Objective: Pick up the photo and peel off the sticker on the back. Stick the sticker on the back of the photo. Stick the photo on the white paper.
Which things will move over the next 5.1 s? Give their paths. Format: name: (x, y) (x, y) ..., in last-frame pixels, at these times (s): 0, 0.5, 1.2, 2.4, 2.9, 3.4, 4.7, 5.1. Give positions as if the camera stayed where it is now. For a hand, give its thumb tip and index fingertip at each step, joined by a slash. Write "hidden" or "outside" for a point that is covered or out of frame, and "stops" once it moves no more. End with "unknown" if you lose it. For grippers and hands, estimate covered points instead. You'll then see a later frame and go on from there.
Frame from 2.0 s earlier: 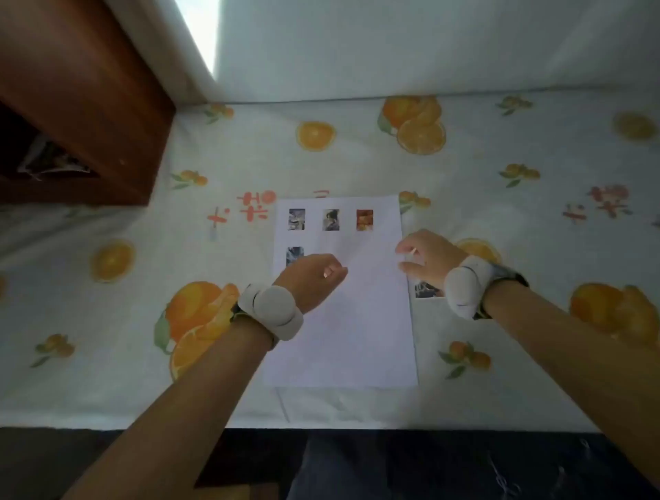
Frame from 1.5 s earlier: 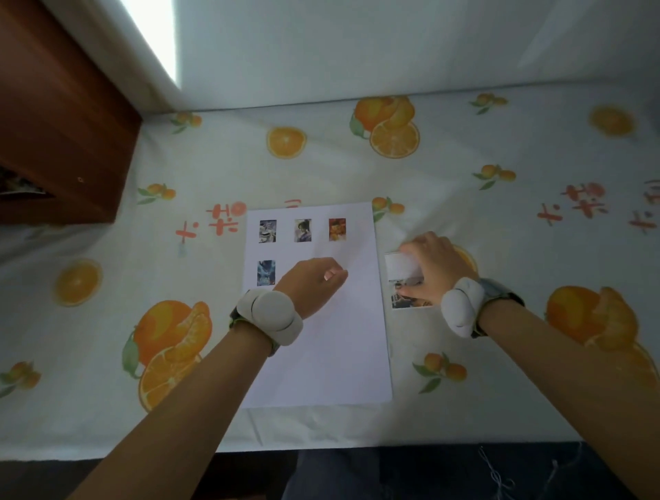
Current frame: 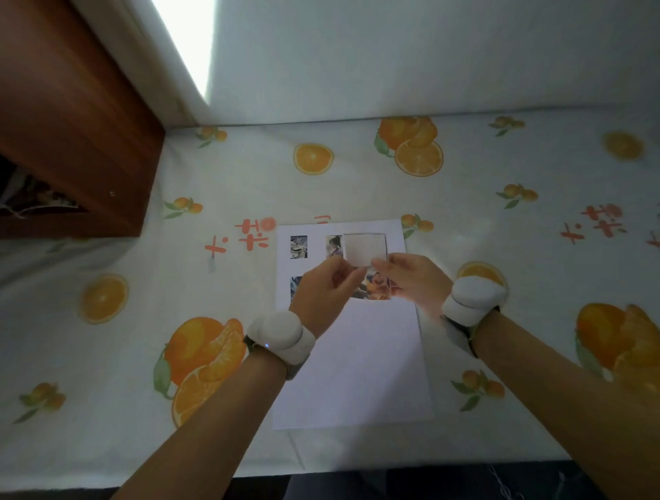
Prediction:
white sticker backing sheet with photo: (367, 266) (359, 272) (366, 279) (422, 277) (445, 293) stops
small grayish photo sticker: (358, 286) hidden hidden (366, 296) (372, 305) (362, 307) (336, 304) (333, 283)
left hand: (362, 266)/(354, 278) (350, 262)/(351, 281) (352, 272)/(359, 290) (346, 282)/(353, 296) (350, 292)/(357, 305) (342, 297)/(349, 312) (330, 301)/(327, 311) (322, 286)/(325, 287)
right hand: (368, 259)/(364, 269) (354, 266)/(343, 268) (363, 272)/(352, 275) (427, 272)/(421, 276) (454, 287)/(459, 282) (357, 304)/(356, 288) (343, 288)/(343, 292) (341, 272)/(342, 276)

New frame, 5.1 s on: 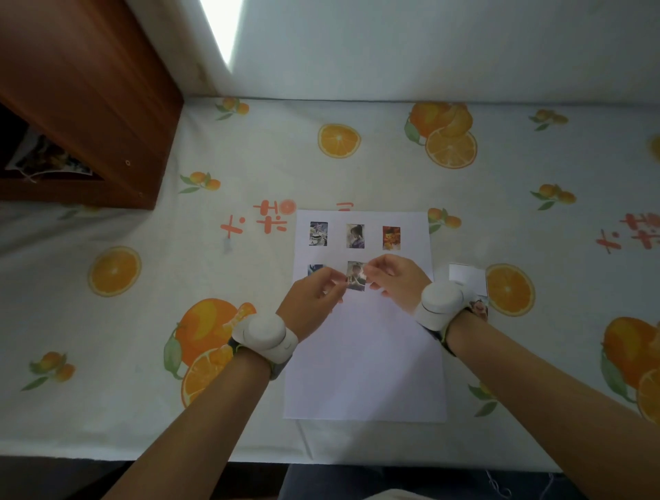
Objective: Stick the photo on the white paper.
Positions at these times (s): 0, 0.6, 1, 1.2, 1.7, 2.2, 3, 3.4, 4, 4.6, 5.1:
left hand: (343, 278)/(345, 278) (324, 264)/(329, 267) (326, 266)/(328, 269) (327, 266)/(329, 269) (342, 269)/(342, 266) (349, 270)/(348, 265) (347, 271)/(347, 266) (352, 263)/(350, 265) (351, 265)/(348, 266) (355, 288)/(350, 268) (353, 276)/(350, 266)
right hand: (364, 264)/(364, 269) (363, 264)/(364, 265) (364, 266)/(363, 268) (363, 267)/(363, 268) (364, 268)/(363, 269) (362, 268)/(363, 268) (372, 263)/(373, 261) (358, 262)/(357, 261) (361, 268)/(360, 267) (357, 296)/(361, 270) (360, 281)/(361, 269)

